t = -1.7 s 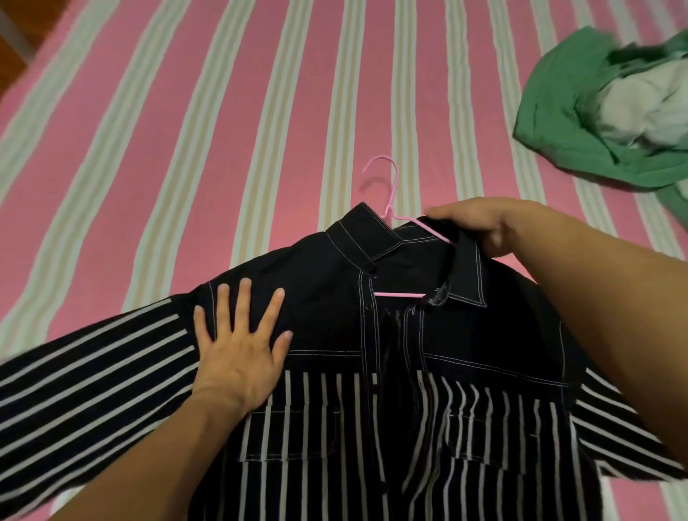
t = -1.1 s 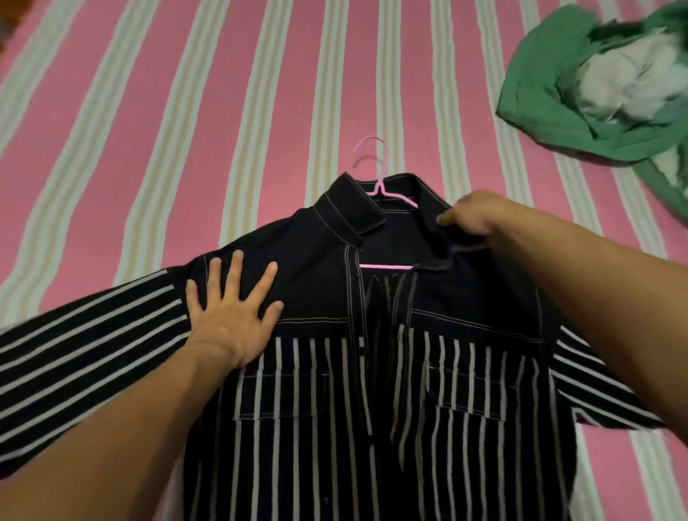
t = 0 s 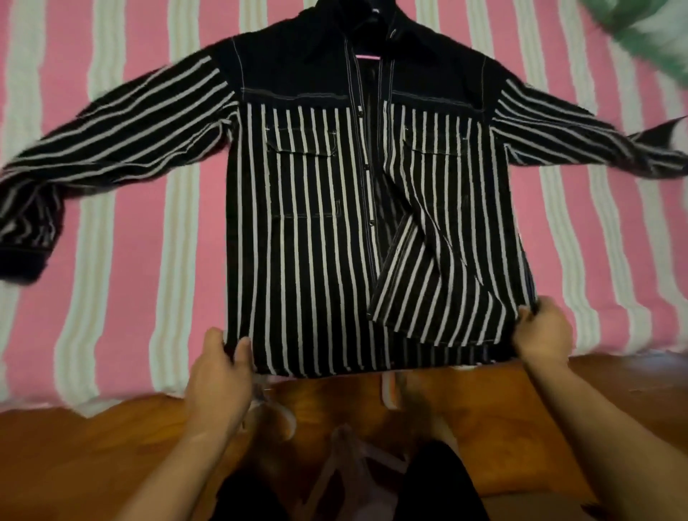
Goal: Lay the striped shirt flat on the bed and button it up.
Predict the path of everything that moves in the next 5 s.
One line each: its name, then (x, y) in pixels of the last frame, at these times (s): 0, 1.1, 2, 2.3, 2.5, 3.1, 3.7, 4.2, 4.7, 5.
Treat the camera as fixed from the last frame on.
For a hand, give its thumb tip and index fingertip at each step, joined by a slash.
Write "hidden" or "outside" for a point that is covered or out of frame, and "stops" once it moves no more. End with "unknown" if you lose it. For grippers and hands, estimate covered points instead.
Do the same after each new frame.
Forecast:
black and white striped shirt: (371, 193) (397, 283) (395, 277) (387, 266) (387, 262) (388, 266) (391, 278) stops
left hand: (243, 338)/(232, 350) (364, 308)/(362, 305) (366, 305)/(374, 300) (374, 292)/(380, 286) (385, 299)/(384, 292) (382, 299)/(381, 305) (388, 302)/(393, 306) (385, 304)/(387, 302) (379, 301)/(387, 302) (387, 297)/(384, 301)
right hand: (529, 311)/(534, 316) (399, 340)/(399, 314) (387, 314)/(406, 317) (389, 312)/(408, 306) (394, 306)/(404, 307) (397, 309)/(411, 319) (392, 309)/(392, 312) (389, 310)/(391, 308) stops

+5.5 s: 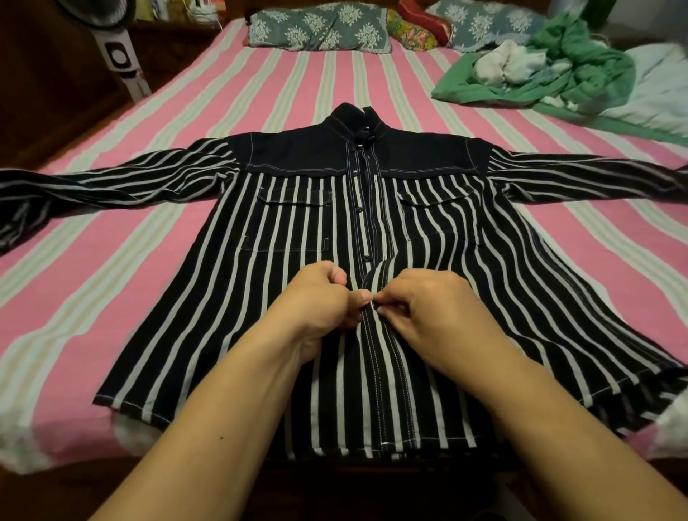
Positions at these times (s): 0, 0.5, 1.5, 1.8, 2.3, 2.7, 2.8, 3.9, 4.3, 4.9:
left hand: (364, 299)/(344, 283) (381, 314)/(368, 317) (361, 264)/(370, 256) (363, 268)/(369, 260) (369, 264)/(368, 264) (359, 255)/(365, 256) (359, 256)/(365, 252) (357, 250)/(366, 247) (364, 240)/(361, 240) (362, 247)/(349, 236)
right hand: (376, 303)/(372, 303) (384, 312)/(381, 319) (360, 269)/(384, 264) (362, 269)/(384, 270) (374, 256)/(392, 262) (380, 245)/(382, 236) (376, 253)/(373, 246) (368, 252)/(367, 253) (366, 250)/(368, 245) (364, 251)/(370, 254)

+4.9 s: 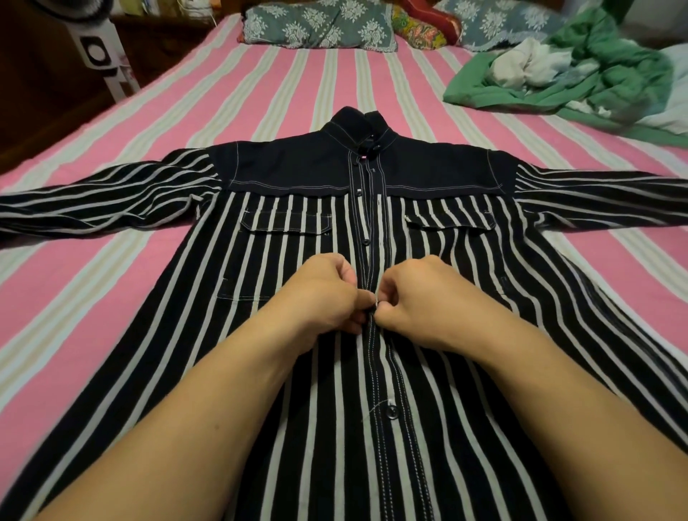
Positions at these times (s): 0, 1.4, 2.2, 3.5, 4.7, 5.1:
left hand: (369, 296)/(353, 285) (372, 243)/(369, 252) (361, 250)/(368, 246) (372, 231)/(373, 246) (363, 240)/(367, 237) (361, 246)/(371, 254)
right hand: (373, 305)/(380, 309) (386, 254)/(386, 256) (379, 241)/(383, 233) (370, 255)/(374, 250) (367, 244)/(375, 252) (394, 238)/(383, 243)

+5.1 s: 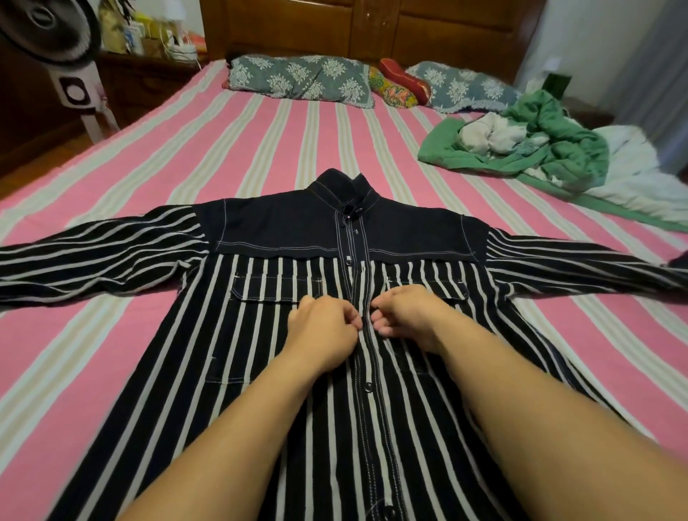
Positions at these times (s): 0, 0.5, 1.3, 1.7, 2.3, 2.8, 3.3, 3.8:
black and white striped shirt: (368, 371) (360, 362) (360, 322) stops
left hand: (351, 315)/(361, 324) (321, 300)/(324, 306) (352, 273)/(351, 270) (343, 267)/(346, 265) (343, 264)/(348, 262) (340, 263)/(347, 261) (340, 260)/(340, 256) (347, 259)/(338, 253)
right hand: (383, 306)/(371, 311) (357, 259)/(367, 263) (374, 264)/(369, 273) (347, 267)/(355, 260) (346, 270)/(353, 266) (359, 276)/(352, 270) (353, 270)/(352, 265) (351, 267)/(358, 270)

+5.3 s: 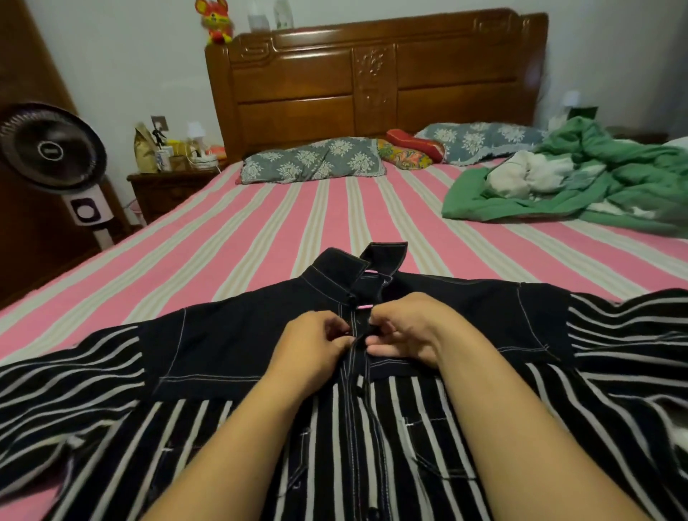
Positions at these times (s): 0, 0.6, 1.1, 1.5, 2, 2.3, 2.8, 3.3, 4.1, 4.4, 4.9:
black and white striped shirt: (365, 440) (372, 434) (375, 433) (375, 437) (374, 438) (375, 439) (376, 437) (379, 438) (378, 441) (375, 441) (361, 417)
left hand: (352, 337)/(350, 334) (337, 330)/(345, 333) (338, 327)/(344, 329) (342, 321)/(346, 323) (340, 318)/(341, 320) (340, 315)/(341, 319) (331, 324)/(338, 320) (312, 328)/(342, 313) (342, 319)/(345, 330) (337, 311)/(331, 306) (341, 300)/(357, 259)
right hand: (371, 322)/(368, 323) (338, 332)/(341, 330) (347, 333)/(350, 324) (349, 344)/(346, 330) (361, 341)/(340, 329) (356, 338)/(348, 328) (353, 329)/(363, 338) (314, 275)/(343, 295) (353, 299)/(355, 302) (364, 301)/(366, 305) (365, 308)/(368, 303)

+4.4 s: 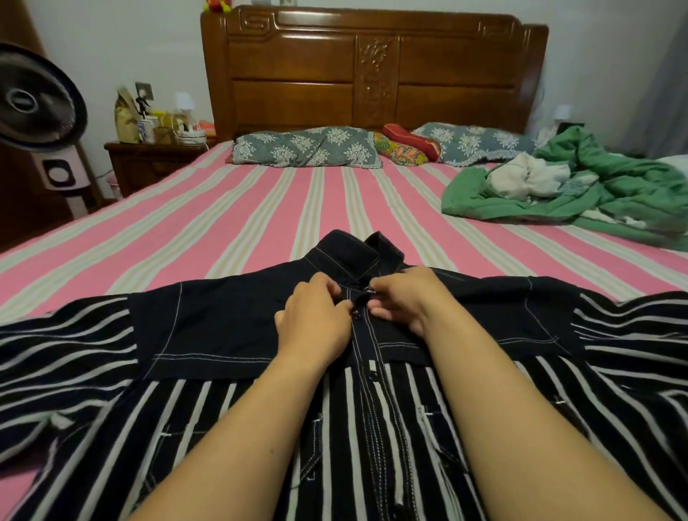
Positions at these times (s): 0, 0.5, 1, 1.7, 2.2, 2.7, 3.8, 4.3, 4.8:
black and white striped shirt: (378, 430) (363, 405) (373, 411) (382, 419) (382, 419) (380, 420) (380, 420) (371, 420) (383, 450)
left hand: (344, 294)/(339, 288) (347, 283)/(365, 243) (355, 279)/(356, 289) (348, 292)/(355, 293) (354, 293)/(354, 297) (350, 287)/(356, 295) (354, 286)/(352, 300) (332, 283)/(331, 268) (464, 437)/(432, 363)
right hand: (371, 286)/(373, 291) (374, 293)/(376, 288) (358, 293)/(360, 288) (360, 301)/(362, 295) (360, 300)/(368, 291) (363, 304)/(364, 302) (369, 296)/(371, 297) (379, 301)/(370, 288) (384, 318)/(368, 282)

